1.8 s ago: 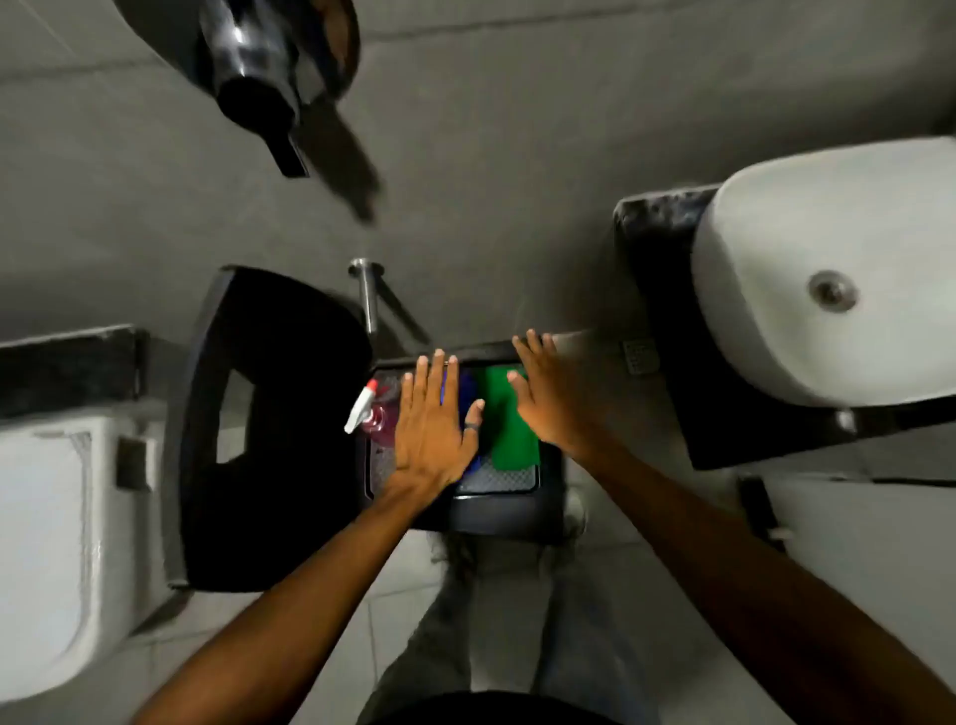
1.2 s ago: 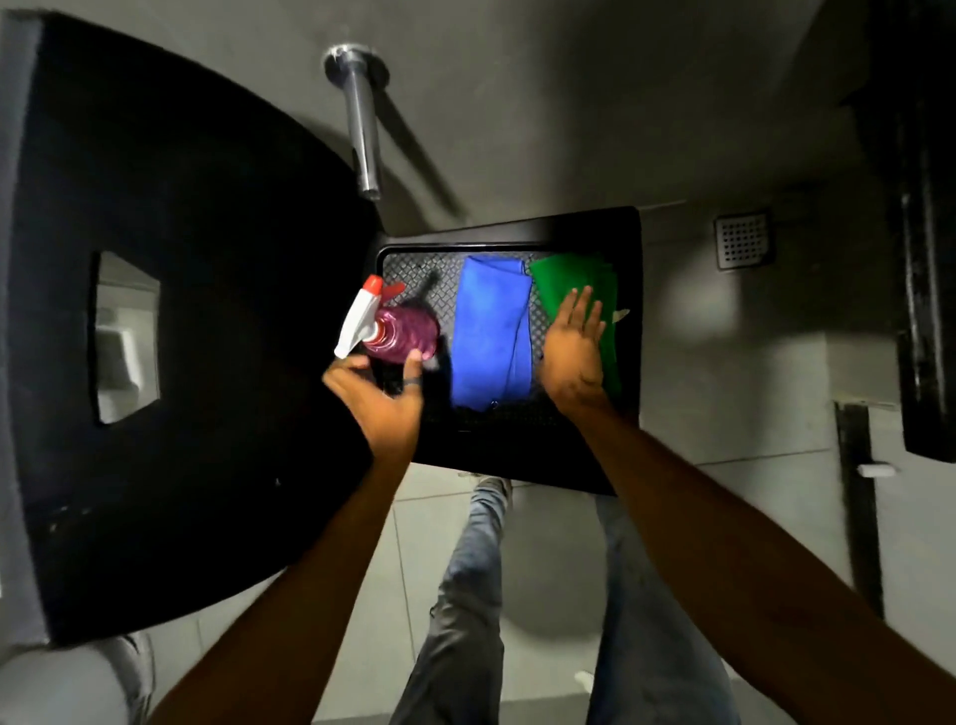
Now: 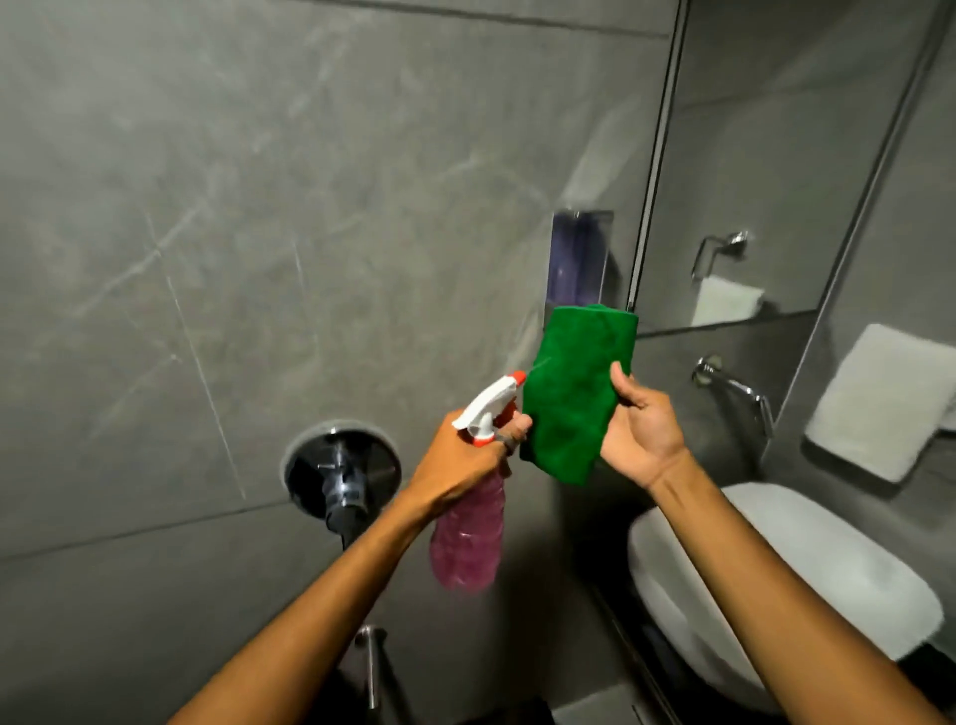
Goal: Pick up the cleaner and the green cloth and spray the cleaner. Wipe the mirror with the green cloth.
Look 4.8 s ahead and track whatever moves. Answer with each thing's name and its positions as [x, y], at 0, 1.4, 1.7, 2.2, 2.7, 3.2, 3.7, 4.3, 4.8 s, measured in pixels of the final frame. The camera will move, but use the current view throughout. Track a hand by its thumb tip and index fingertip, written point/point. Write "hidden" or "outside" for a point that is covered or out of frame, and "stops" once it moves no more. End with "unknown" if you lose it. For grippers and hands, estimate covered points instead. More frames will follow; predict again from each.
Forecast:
pink spray bottle: [472, 505] outside outside outside hidden hidden hidden hidden hidden
green cloth: [577, 390] [568, 569] [555, 656] [545, 658] [622, 502] [764, 209] outside outside [854, 12]
left hand: [525, 421]/[518, 369] [439, 724]/[418, 695] outside outside [589, 505]/[583, 511] [717, 213]/[722, 222] outside outside [630, 1]/outside
right hand: [606, 369]/[574, 363] [590, 552]/[568, 550] [578, 639]/[559, 629] [569, 634]/[541, 626] [662, 489]/[612, 471] [756, 236]/[726, 210] outside outside outside

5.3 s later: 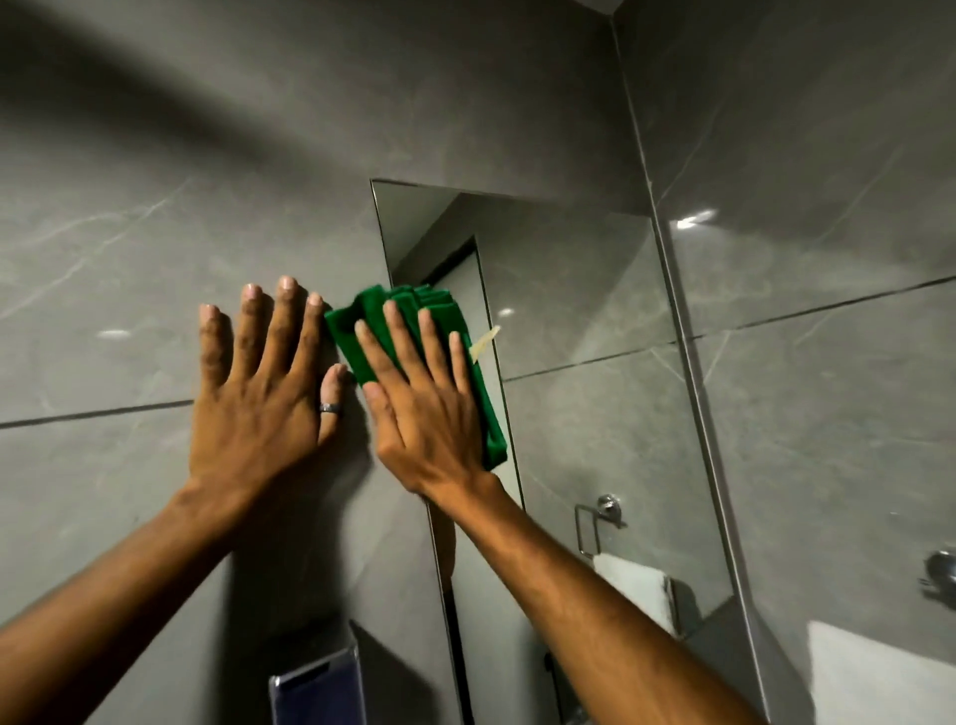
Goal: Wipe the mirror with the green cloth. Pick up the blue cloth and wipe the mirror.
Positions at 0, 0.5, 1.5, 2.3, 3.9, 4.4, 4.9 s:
green cloth: [421, 366] [647, 425] [555, 634] [558, 656] hidden hidden hidden
left hand: [340, 373]/[310, 296] [369, 483]/[350, 398] stops
right hand: [375, 383]/[370, 323] [640, 406]/[652, 373] [534, 653]/[538, 589] [554, 662]/[569, 592] unknown

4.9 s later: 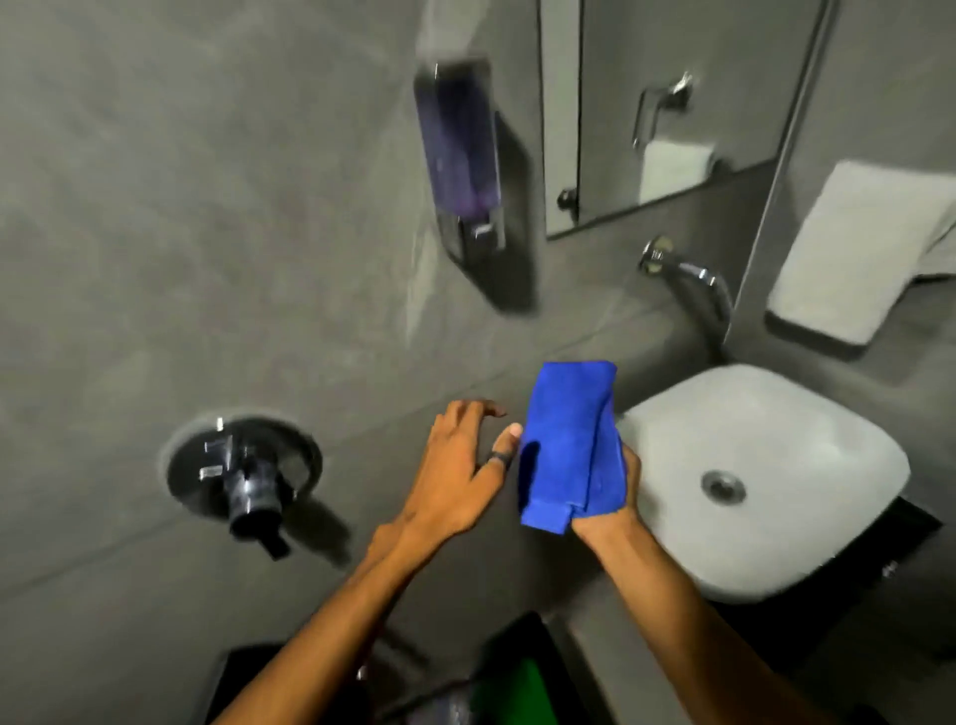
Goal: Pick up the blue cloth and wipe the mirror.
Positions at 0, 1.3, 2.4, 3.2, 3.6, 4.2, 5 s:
blue cloth: [571, 444] [758, 126] [759, 11] outside outside outside [613, 260]
left hand: [513, 433]/[504, 418] outside outside outside unknown
right hand: [621, 413]/[559, 391] [771, 98]/[802, 69] outside outside unknown

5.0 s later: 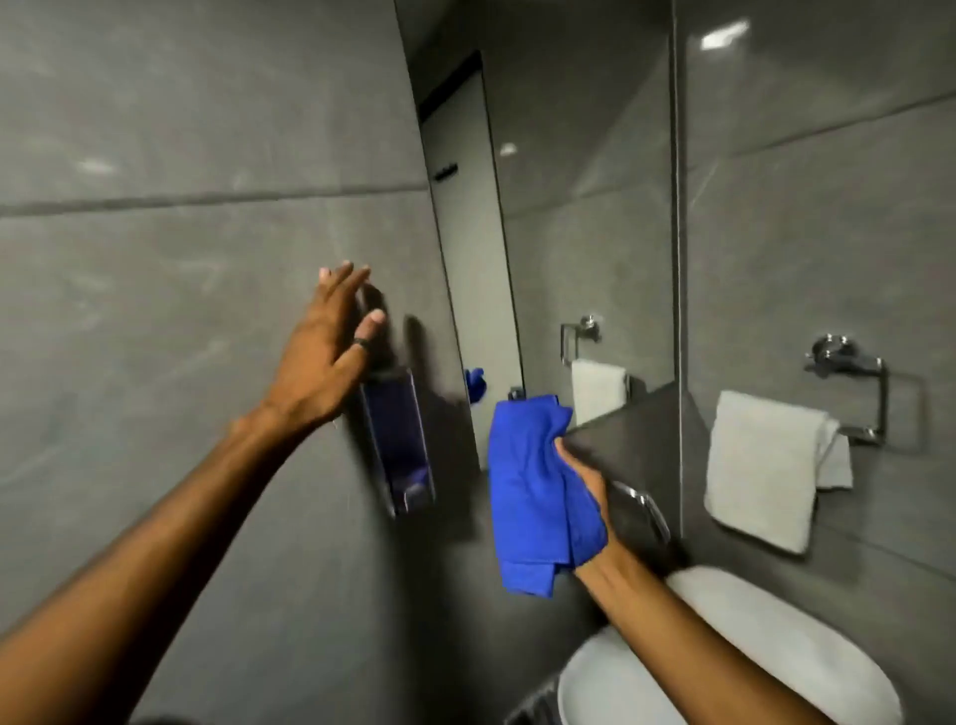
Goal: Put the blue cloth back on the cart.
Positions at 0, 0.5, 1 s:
blue cloth: [539, 493] outside outside
left hand: [376, 317]/[364, 272] outside outside
right hand: [543, 447]/[499, 453] outside outside

